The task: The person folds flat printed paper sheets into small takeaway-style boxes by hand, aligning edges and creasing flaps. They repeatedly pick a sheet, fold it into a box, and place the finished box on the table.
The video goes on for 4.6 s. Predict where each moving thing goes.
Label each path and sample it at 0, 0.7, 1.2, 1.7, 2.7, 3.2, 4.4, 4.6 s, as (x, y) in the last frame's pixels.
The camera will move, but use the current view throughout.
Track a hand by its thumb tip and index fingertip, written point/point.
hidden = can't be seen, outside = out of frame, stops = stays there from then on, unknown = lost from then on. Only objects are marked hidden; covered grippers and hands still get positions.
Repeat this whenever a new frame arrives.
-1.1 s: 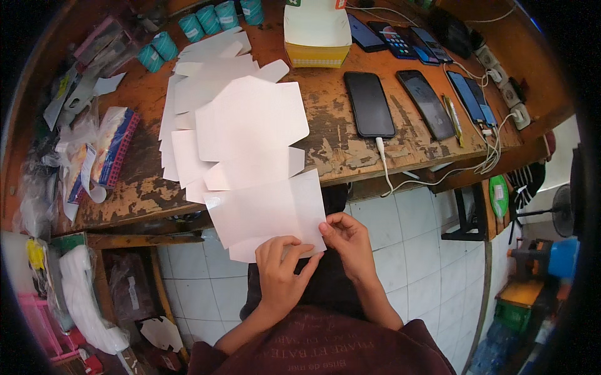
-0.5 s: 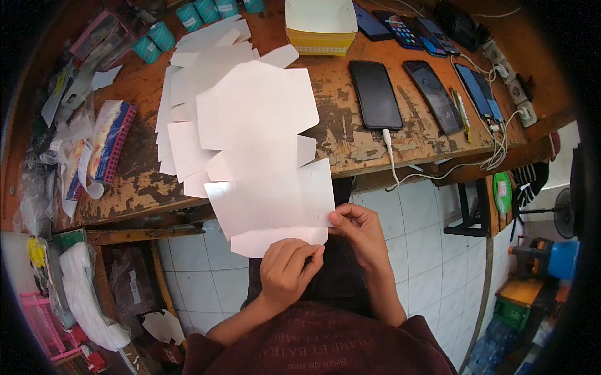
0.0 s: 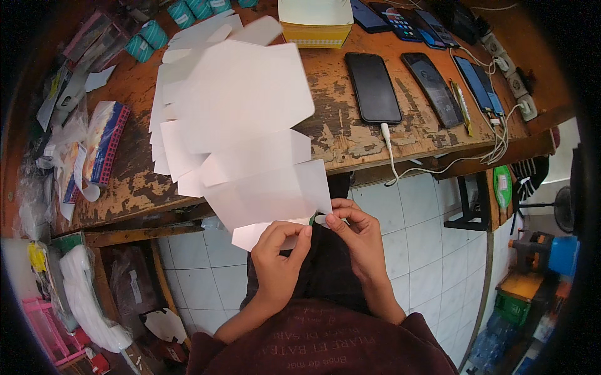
printed paper takeaway box blank: (255, 150) (254, 149) (253, 156) (293, 158) (205, 285) (220, 281) (286, 184) (281, 187)
left hand: (306, 231)/(301, 232) (311, 239)/(308, 234) (321, 240)/(316, 232) (331, 237)/(330, 234) (240, 280)/(217, 269) (248, 277)/(239, 259) (244, 254)/(231, 244) (265, 263)/(264, 261)
right hand: (329, 217)/(326, 217) (327, 231)/(323, 229) (330, 237)/(327, 234) (339, 219)/(340, 208) (279, 288)/(277, 281) (277, 281)/(275, 277) (341, 205)/(340, 198) (338, 205)/(340, 194)

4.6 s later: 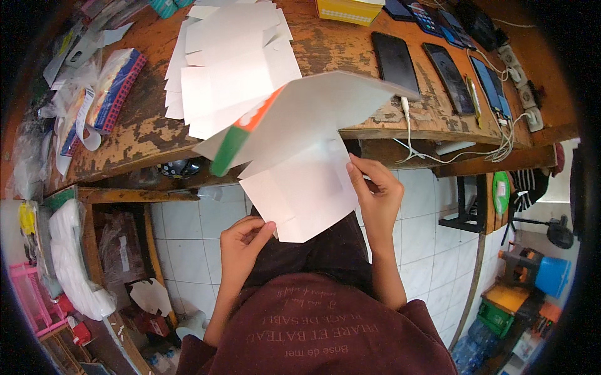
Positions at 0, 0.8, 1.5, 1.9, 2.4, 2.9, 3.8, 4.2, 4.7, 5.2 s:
printed paper takeaway box blank: (296, 145) (350, 178) (348, 182) (347, 184) (346, 214) (352, 202) (368, 218) (383, 219) (364, 188) (361, 222)
left hand: (270, 225)/(269, 224) (287, 225)/(285, 226) (290, 223)/(292, 224) (290, 223)/(293, 224) (292, 235)/(278, 215) (293, 234)/(286, 212) (304, 219)/(311, 206) (304, 216)/(305, 204) (313, 218)/(311, 212) (320, 250)/(316, 247)
right hand: (352, 169)/(355, 158) (311, 224)/(313, 223) (304, 228)/(305, 227) (307, 226)/(304, 222) (301, 241)/(303, 217) (302, 229)/(302, 221) (334, 235)/(335, 227) (349, 227)/(351, 218) (342, 207)/(344, 204) (343, 245)/(341, 243)

